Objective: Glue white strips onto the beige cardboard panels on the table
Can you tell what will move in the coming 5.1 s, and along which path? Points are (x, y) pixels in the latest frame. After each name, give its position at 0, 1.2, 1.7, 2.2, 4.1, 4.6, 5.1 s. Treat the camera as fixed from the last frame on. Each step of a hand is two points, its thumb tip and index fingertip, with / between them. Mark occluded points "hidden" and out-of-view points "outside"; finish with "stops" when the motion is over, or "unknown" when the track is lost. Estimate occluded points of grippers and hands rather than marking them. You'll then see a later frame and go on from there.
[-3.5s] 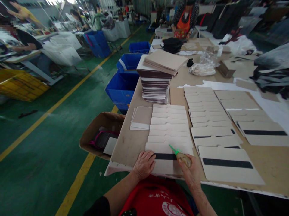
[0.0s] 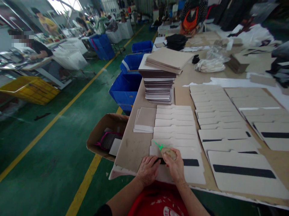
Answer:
glue bottle with green nozzle: (168, 154) (198, 150) (186, 147) (175, 144) (197, 139) (185, 138) (173, 137)
left hand: (157, 168)/(161, 161) (156, 168)/(161, 161) (156, 168)/(161, 161) (156, 168)/(161, 161) (151, 144)/(155, 138) stops
right hand: (165, 153)/(170, 150) (193, 147)/(201, 147) unknown

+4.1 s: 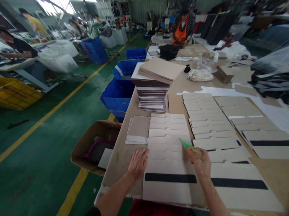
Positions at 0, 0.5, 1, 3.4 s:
glue bottle with green nozzle: (193, 152) (181, 151) (168, 149) (170, 140)

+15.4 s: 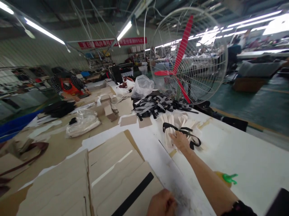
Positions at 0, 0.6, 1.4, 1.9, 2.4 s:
handful of white strips: hidden hidden (192, 166) (184, 169) (178, 162)
right hand: (171, 134)/(174, 134) (177, 135)/(176, 134) unknown

